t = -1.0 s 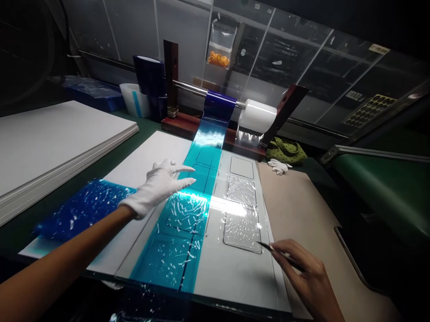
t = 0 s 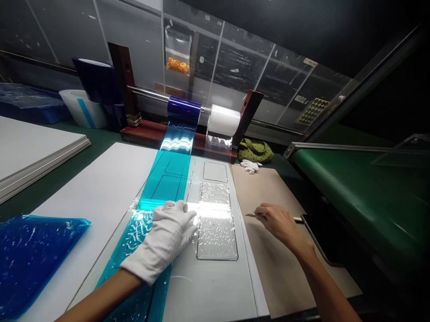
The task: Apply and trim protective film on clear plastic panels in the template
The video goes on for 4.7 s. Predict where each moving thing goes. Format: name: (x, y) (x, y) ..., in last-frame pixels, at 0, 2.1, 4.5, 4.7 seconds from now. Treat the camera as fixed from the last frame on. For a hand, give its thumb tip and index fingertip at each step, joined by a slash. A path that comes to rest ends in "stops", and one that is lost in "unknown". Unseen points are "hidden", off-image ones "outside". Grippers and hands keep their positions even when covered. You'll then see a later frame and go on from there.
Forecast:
craft knife: (275, 217) (216, 259) (196, 271) (191, 230)
blue film-covered panel: (131, 295) (131, 295) (11, 263) outside
left hand: (195, 221)/(192, 218) (118, 231)/(123, 220) outside (120, 240)/(125, 222)
right hand: (259, 213)/(256, 220) (207, 261)/(199, 256) (188, 264)/(187, 263) (171, 227)/(171, 230)

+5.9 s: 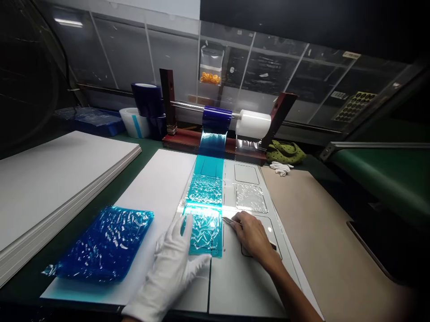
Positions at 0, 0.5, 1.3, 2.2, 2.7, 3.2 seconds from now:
craft knife: (250, 233) (236, 229) (249, 260) (263, 256) (288, 231) (287, 225)
blue film-covered panel: (203, 232) (202, 226) (109, 234) (124, 227) stops
left hand: (206, 251)/(190, 213) (195, 243)/(184, 211) (82, 222)/(86, 212) (87, 213)/(70, 203) (261, 224)/(254, 196) (255, 205)/(257, 192)
right hand: (236, 222)/(232, 225) (223, 225)/(223, 232) (218, 250)/(216, 244) (251, 242)/(240, 239) (291, 225)/(289, 229) (281, 214)/(278, 216)

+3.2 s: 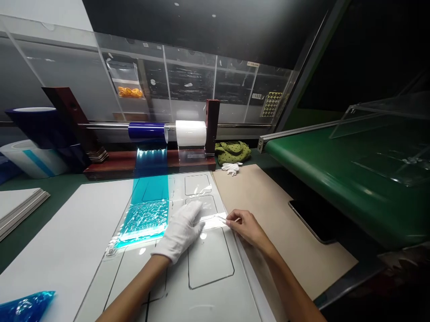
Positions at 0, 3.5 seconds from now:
clear panel with wrinkled film: (203, 211) outside

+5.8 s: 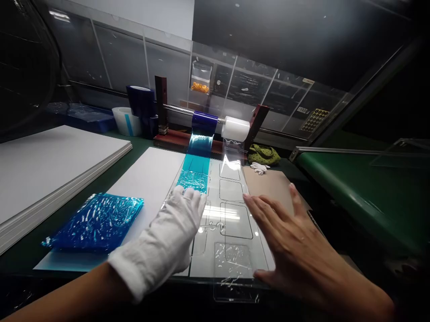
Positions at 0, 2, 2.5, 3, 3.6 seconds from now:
craft knife: hidden (288, 218) (249, 298) (255, 308) (263, 321)
clear plastic panel: hidden hidden (223, 285) (237, 309) (248, 308)
right hand: (253, 264)/(246, 196) (283, 212)/(281, 216) outside/(248, 309) unknown

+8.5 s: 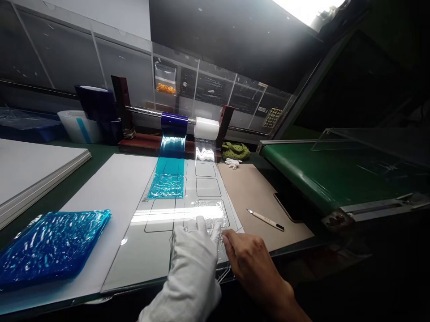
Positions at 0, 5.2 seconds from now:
clear plastic panel: (198, 255) (209, 185)
right hand: (227, 236)/(224, 248) (230, 199)/(226, 207)

